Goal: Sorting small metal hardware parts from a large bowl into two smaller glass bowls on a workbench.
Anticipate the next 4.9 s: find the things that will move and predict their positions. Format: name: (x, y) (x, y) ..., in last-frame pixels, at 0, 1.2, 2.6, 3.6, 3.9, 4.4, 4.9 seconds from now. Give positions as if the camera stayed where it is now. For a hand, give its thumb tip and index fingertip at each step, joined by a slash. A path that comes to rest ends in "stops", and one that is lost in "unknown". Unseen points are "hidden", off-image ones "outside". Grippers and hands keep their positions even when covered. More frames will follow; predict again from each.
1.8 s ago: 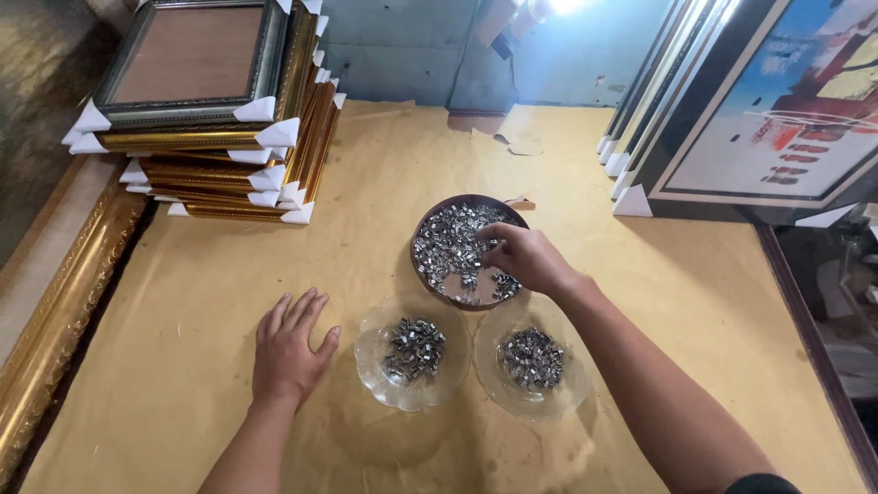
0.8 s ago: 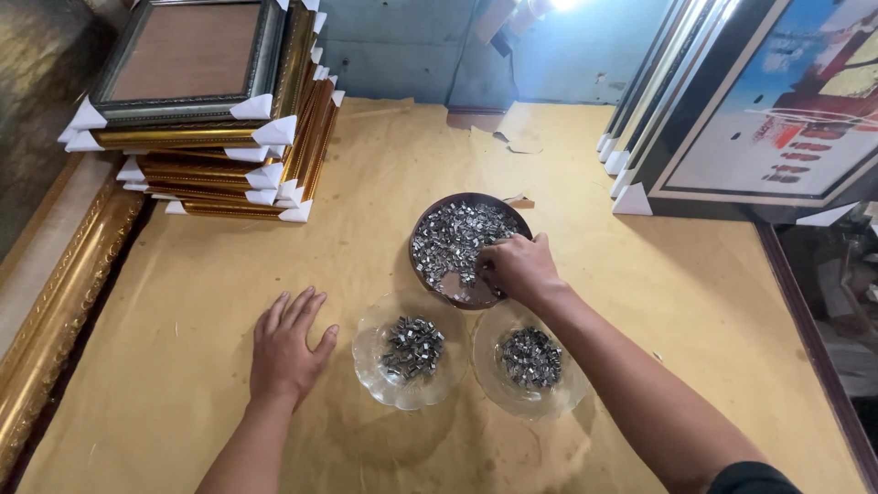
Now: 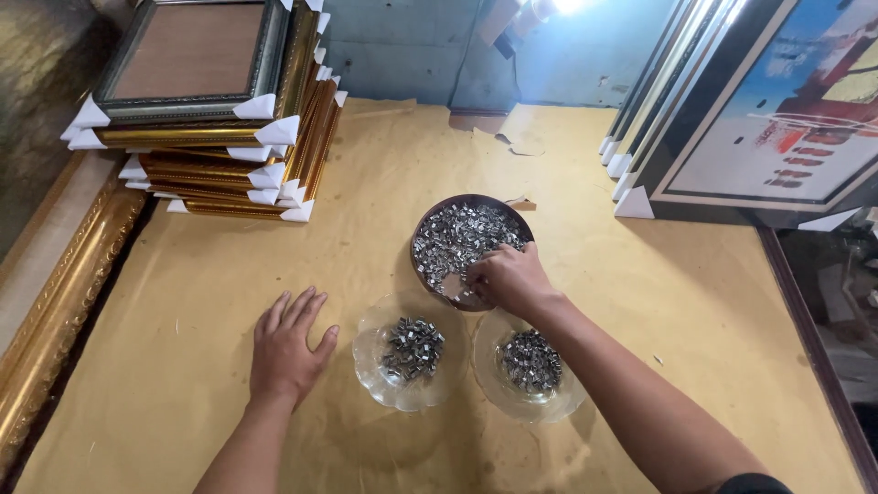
right hand: (476, 290)/(474, 286) (470, 258)/(462, 262) (515, 285)/(495, 267) (496, 278)/(495, 281) (490, 271)/(486, 283) (477, 289)/(475, 289) (469, 294)/(471, 290)

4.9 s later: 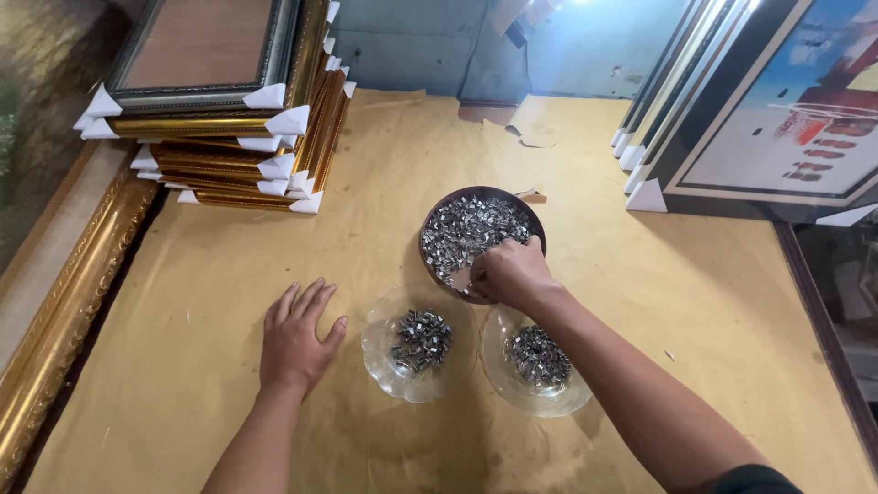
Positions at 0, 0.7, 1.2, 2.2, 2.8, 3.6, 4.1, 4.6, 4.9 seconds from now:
pinch of small silver metal parts: (476, 285) (522, 275) (451, 302) hidden hidden hidden hidden hidden hidden
right hand: (478, 287)/(480, 283) (522, 278)/(526, 282) (460, 306)/(453, 300) (489, 279)/(482, 273) (495, 261)/(498, 261) (484, 289)/(489, 286) (453, 279)/(447, 272) (487, 244)/(484, 238) (489, 272)/(483, 267)

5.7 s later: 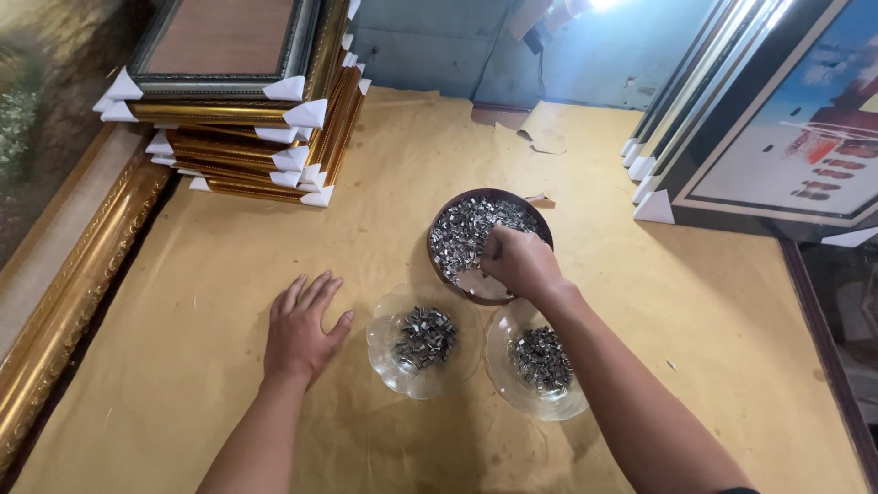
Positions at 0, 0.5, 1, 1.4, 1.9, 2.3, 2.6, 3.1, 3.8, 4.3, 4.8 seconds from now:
pinch of small silver metal parts: hidden hidden (491, 263) (485, 273) (495, 257) (471, 270) (517, 279) (574, 340) (530, 327) hidden hidden
right hand: (482, 263)/(487, 257) (488, 276)/(487, 271) (494, 266)/(490, 262) (481, 269)/(483, 268) (494, 272)/(491, 269) (498, 277)/(473, 265) (544, 295)/(523, 271) (584, 344)/(573, 320) (531, 335)/(529, 325) (491, 280)/(488, 275) (508, 278)/(500, 275)

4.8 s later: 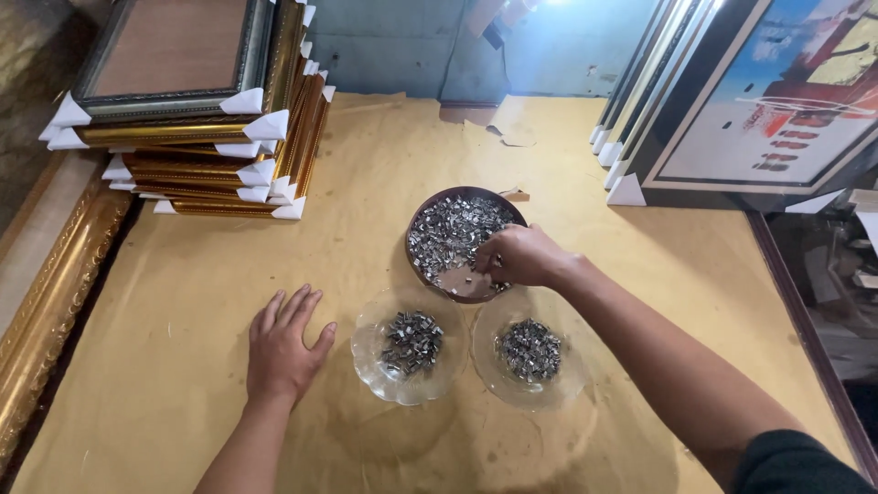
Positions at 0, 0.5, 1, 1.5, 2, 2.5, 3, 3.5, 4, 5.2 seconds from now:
pinch of small silver metal parts: hidden hidden hidden hidden hidden hidden (489, 251) (530, 281) (529, 287) hidden
right hand: (489, 275)/(482, 272) (480, 283)/(486, 272) (480, 281)/(473, 278) (479, 286)/(479, 278) (478, 255)/(475, 241) (458, 266)/(459, 259) (507, 258)/(491, 242) (547, 285)/(530, 271) (541, 288)/(531, 286) (501, 241)/(487, 227)

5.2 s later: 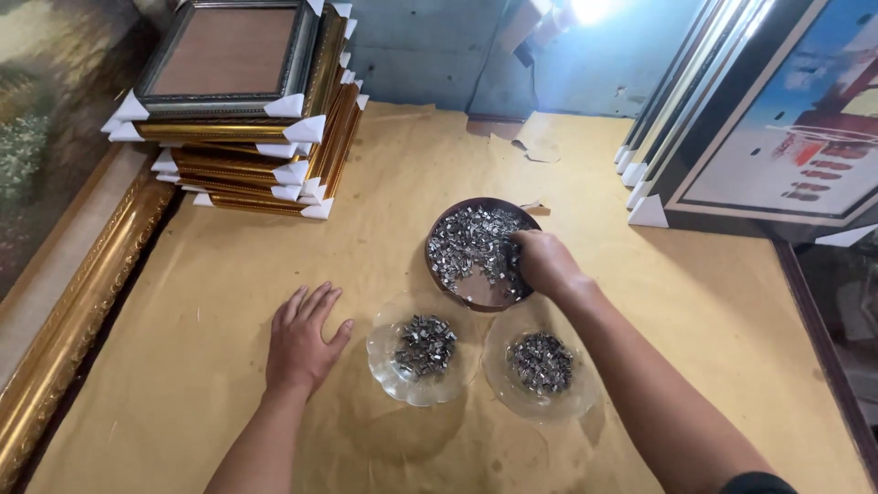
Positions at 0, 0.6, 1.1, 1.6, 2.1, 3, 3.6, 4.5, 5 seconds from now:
pinch of small silver metal parts: hidden hidden hidden hidden (501, 256) (506, 256) (501, 300) (438, 309) hidden
right hand: (520, 254)/(507, 239) (520, 225)/(512, 221) (502, 234)/(507, 245) (504, 257)/(497, 264) (501, 251)/(501, 258) (512, 260)/(511, 255) (511, 302)/(501, 293) (461, 330)/(439, 302) (705, 337)/(700, 336)

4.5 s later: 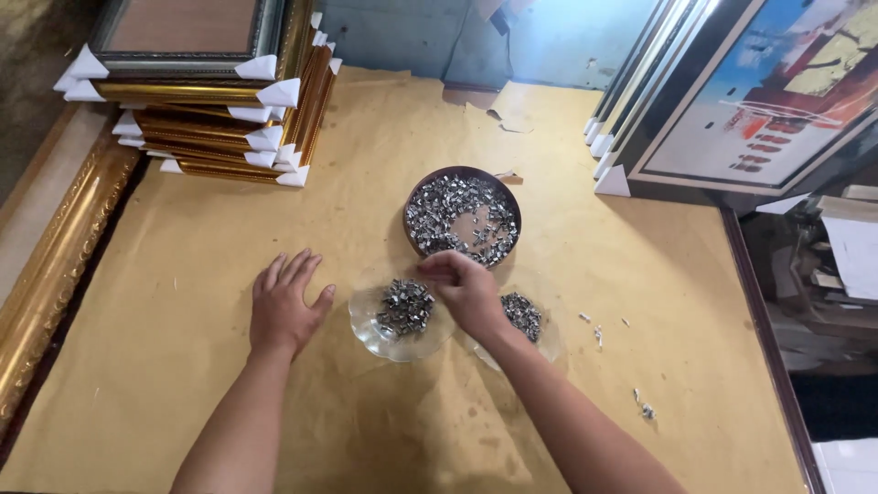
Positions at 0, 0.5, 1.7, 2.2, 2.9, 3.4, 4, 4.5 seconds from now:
left hand: (331, 290)/(319, 260) (323, 289)/(318, 266) (465, 226)/(470, 225) (492, 222)/(471, 241) (472, 232)/(475, 231) (479, 235)/(478, 231) (474, 230)/(478, 229) (473, 226)/(474, 229)
right hand: (438, 291)/(418, 264) (656, 295)/(652, 296) (648, 306)/(644, 304) stops

